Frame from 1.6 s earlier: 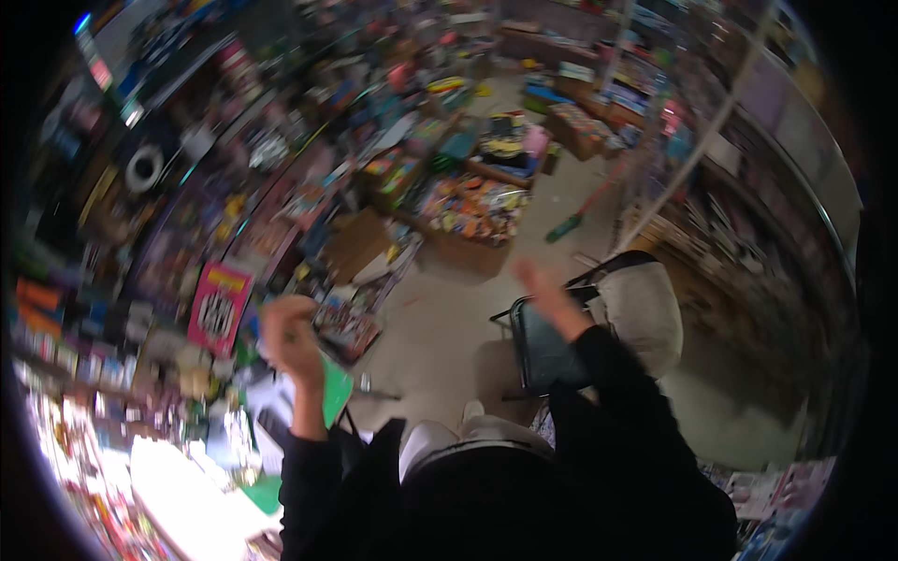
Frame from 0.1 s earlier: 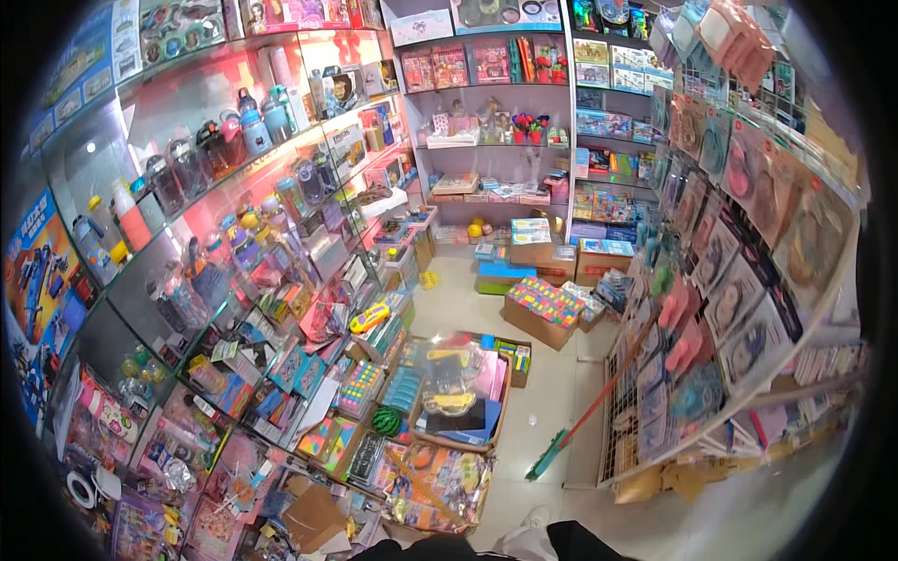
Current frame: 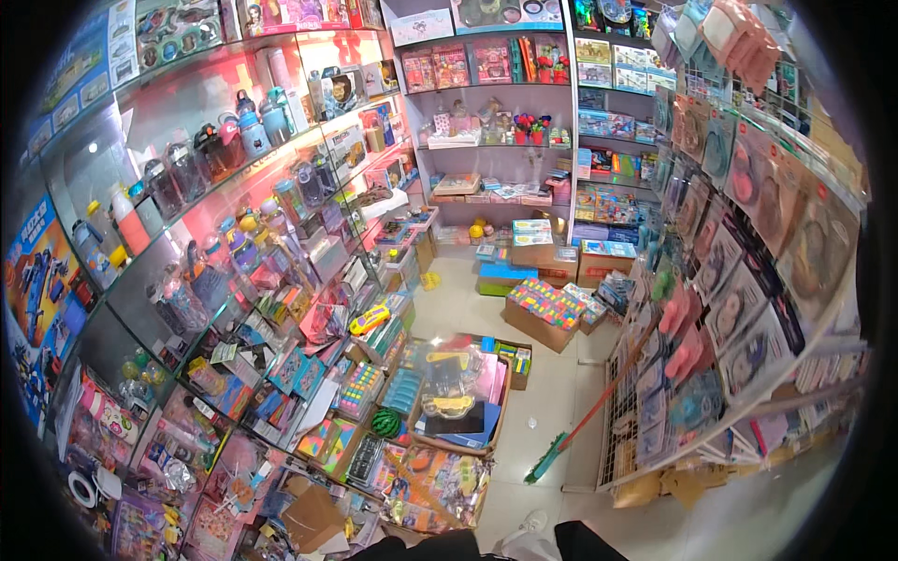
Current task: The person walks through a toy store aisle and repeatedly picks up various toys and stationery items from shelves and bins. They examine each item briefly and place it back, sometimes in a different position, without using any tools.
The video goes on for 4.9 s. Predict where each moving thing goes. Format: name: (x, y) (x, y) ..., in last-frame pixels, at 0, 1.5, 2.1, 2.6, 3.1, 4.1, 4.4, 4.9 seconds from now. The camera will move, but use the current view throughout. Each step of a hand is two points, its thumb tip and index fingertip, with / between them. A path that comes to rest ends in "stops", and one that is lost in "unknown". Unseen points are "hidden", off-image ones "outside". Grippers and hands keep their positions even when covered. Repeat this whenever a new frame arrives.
brown and pink cleaning cloth: (373, 198) (373, 198) (373, 198) (373, 198) (373, 198) (377, 215) (410, 203) (423, 153)
left hand: (424, 522)/(422, 524) (462, 425)/(464, 426) (503, 307)/(506, 309) (461, 298)/(462, 295) (403, 220)/(402, 225) (395, 220)/(397, 225) (395, 218)/(397, 224) (380, 217)/(381, 224)
right hand: (551, 519)/(553, 521) (565, 369)/(565, 371) (572, 293)/(572, 298) (519, 272)/(525, 278) (412, 200)/(411, 200) (385, 213)/(384, 217) (406, 173)/(404, 179) (417, 149)/(411, 157)

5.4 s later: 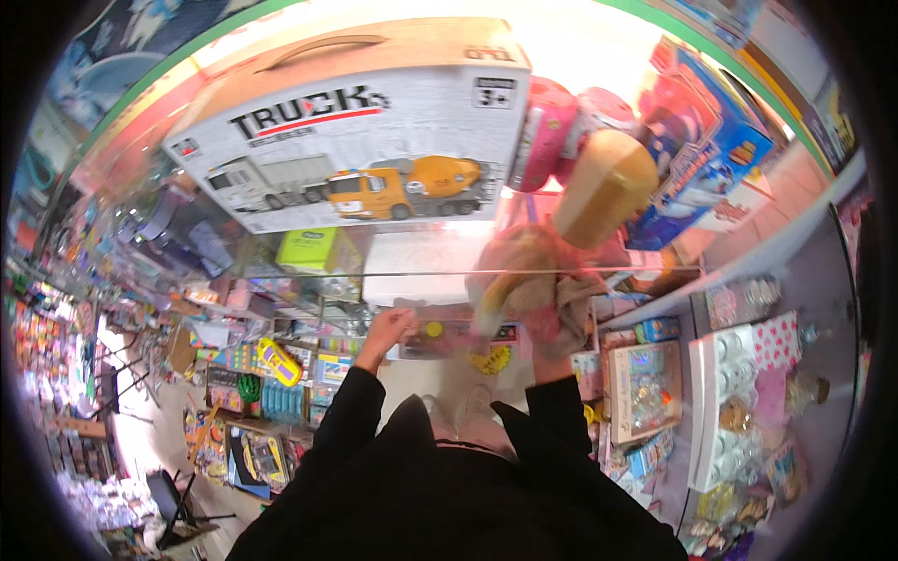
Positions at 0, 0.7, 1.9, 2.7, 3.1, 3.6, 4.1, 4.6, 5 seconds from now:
brown and pink cleaning cloth: (530, 280) (450, 340) (514, 254) (630, 340) (629, 272) (606, 298) (627, 259) (656, 249) (667, 244)
blue toy box with shark picture: (697, 151) (697, 151) (697, 151) (697, 151) (659, 161) (651, 142) stops
left hand: (405, 311)/(408, 315) (313, 288)/(310, 253) (310, 296)/(302, 257) (408, 312)/(411, 281) (519, 273)/(511, 249) (502, 266)/(490, 242) (545, 284)/(560, 262) (548, 277)/(562, 259) (553, 289)/(569, 276)
right hand: (572, 279)/(546, 252) (506, 275)/(474, 254) (472, 220)/(453, 211) (633, 327)/(625, 312) (570, 218)/(574, 204) (612, 283)/(597, 271) (637, 231)/(628, 215) (697, 227)/(697, 216) (723, 225)/(726, 217)

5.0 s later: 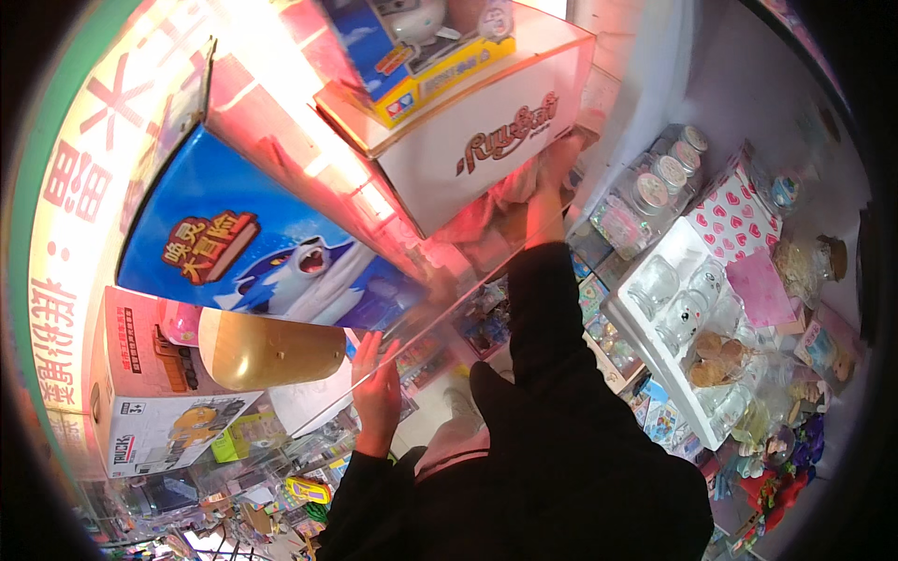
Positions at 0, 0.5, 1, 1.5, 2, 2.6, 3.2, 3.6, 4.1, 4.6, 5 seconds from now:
brown and pink cleaning cloth: (502, 199) (461, 247) (600, 115) (448, 303) (470, 335) (480, 317) (435, 439) (409, 366) (409, 505) (344, 442) (421, 528)
left hand: (392, 364)/(396, 343) (439, 348)/(452, 321) (476, 310)/(496, 279) (479, 317)/(479, 292) (477, 421)/(483, 409) (455, 488)/(461, 475) (445, 531)/(448, 517) (443, 540)/(442, 531) (426, 524)/(430, 512) (426, 535)/(423, 524) (424, 529)/(427, 516)
right hand: (560, 116)/(561, 100) (470, 163)/(476, 143) (573, 96)/(572, 82) (477, 289)/(449, 267) (475, 333)/(481, 314) (462, 330)/(464, 321) (469, 362)/(447, 351) (400, 360)/(419, 338) (400, 490)/(399, 476) (359, 438)/(360, 429) (425, 520)/(432, 515)

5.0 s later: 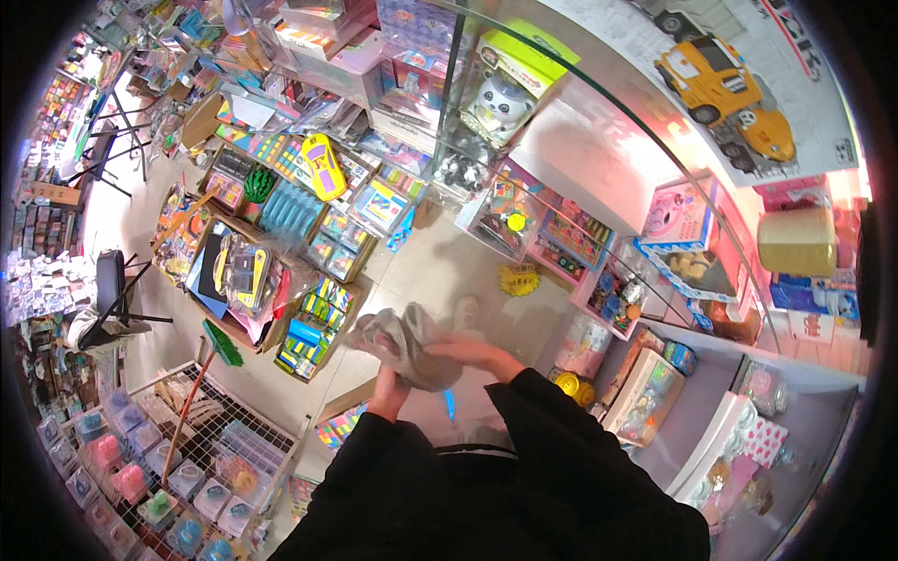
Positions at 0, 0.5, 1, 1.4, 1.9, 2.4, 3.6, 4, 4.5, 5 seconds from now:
brown and pink cleaning cloth: (404, 346) (407, 349) (399, 334) (438, 281) (442, 269) (442, 269) (442, 269) (442, 269) (446, 270) (445, 290)
bag of black and white plush toys: (463, 168) (464, 171) (490, 263) (533, 213) stops
left hand: (393, 346)/(404, 338) (421, 359)/(413, 349) (408, 349)/(396, 337) (444, 301)/(430, 283) (442, 219)/(436, 205) (435, 185)/(445, 180) (443, 191)/(446, 185) (447, 208)/(430, 187) (443, 191)/(464, 177) (447, 195)/(464, 177)
right hand: (427, 347)/(422, 346) (478, 149)/(492, 144) (506, 265)/(502, 265) (539, 215)/(548, 209) (465, 181)/(468, 157) (460, 204)/(468, 178) (466, 202)/(467, 179) (465, 269)/(463, 258) (438, 285)/(448, 261) (461, 293)/(461, 275)

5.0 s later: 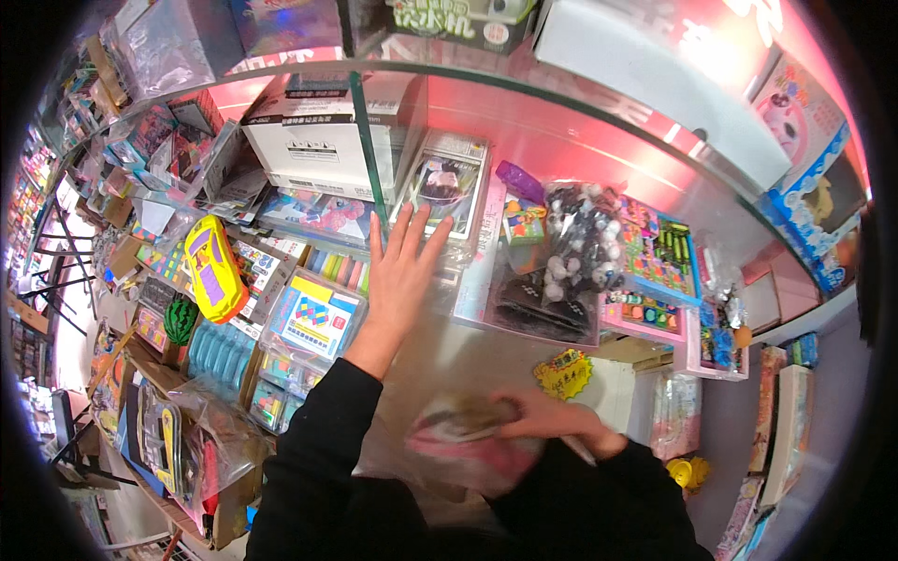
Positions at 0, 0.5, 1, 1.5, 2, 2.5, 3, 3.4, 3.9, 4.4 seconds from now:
brown and pink cleaning cloth: (470, 439) (474, 151) (378, 327) (455, 188) (433, 196) (477, 347) (643, 418) (626, 407) (613, 405) (606, 408)
bag of black and white plush toys: (582, 241) (582, 241) (582, 241) (582, 241) (582, 241) (582, 241) (586, 222) (440, 153) (441, 167) (441, 167)
small clear box with multicolored label: (523, 220) (523, 220) (523, 220) (523, 220) (523, 220) (523, 220) (523, 220) (523, 220) (532, 244) (466, 353)
left hand: (426, 270)/(445, 219) (444, 255)/(455, 220) (444, 317)/(453, 277) (413, 362)/(421, 318) (437, 316)/(442, 279) (436, 366)/(443, 368) (571, 277)/(597, 238) (411, 208)/(461, 158) (516, 263)/(558, 233) (486, 360)/(476, 326)
right hand: (501, 435)/(491, 404) (467, 142)/(485, 112) (362, 286)/(351, 274) (468, 108)/(466, 106) (405, 197)/(440, 165) (566, 353)/(547, 326) (679, 379)/(663, 369) (658, 372)/(644, 363) (650, 369)/(638, 360) (650, 395)/(651, 387)

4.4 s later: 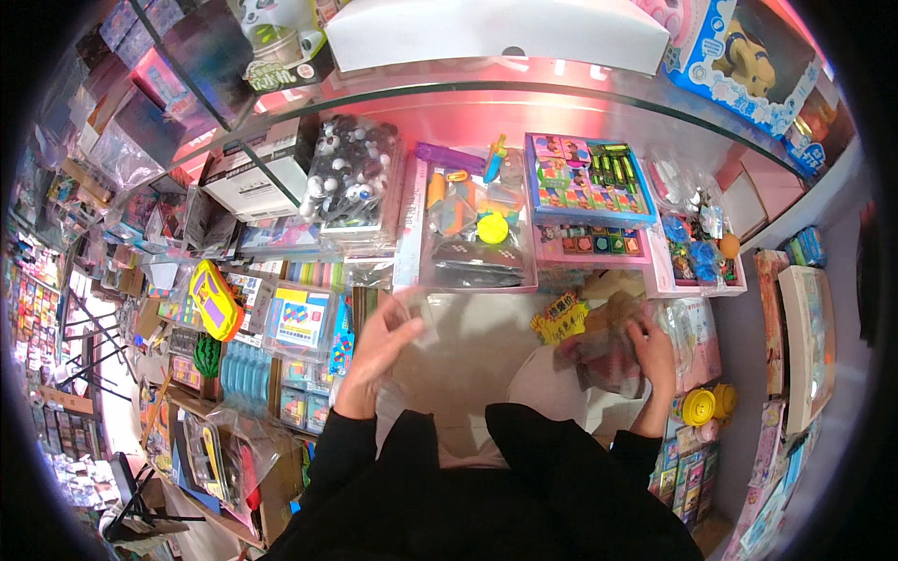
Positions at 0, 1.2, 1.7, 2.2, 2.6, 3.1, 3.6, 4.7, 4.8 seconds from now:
brown and pink cleaning cloth: (606, 348) (588, 354) (588, 354) (588, 354) (588, 354) (588, 354) (588, 354) hidden hidden
small clear box with multicolored label: (417, 317) (449, 354) (459, 339) (495, 338) (523, 339) (519, 336) (647, 447) hidden hidden
small round neon yellow toy: (491, 227) (465, 354) (486, 350) (505, 346) (520, 343) (516, 341) hidden hidden hidden
orange and teal toy in clear wrapper: (494, 205) (494, 205) (494, 205) (494, 205) (494, 205) (494, 205) (494, 205) (473, 216) (472, 215)
left hand: (423, 318)/(419, 292) (445, 349)/(448, 325) (469, 358)/(456, 310) (481, 349)/(482, 319) (501, 351)/(500, 323) (502, 363)/(507, 354) (488, 372)/(498, 366) (436, 337)/(443, 327) (438, 335)/(445, 325)
right hand: (630, 326)/(633, 318) (477, 369)/(460, 348) (456, 370)/(481, 317) (508, 348)/(509, 321) (547, 337)/(527, 325) (539, 336)/(523, 323) (640, 443)/(645, 444) (467, 246)/(470, 221) (459, 238)/(466, 212)

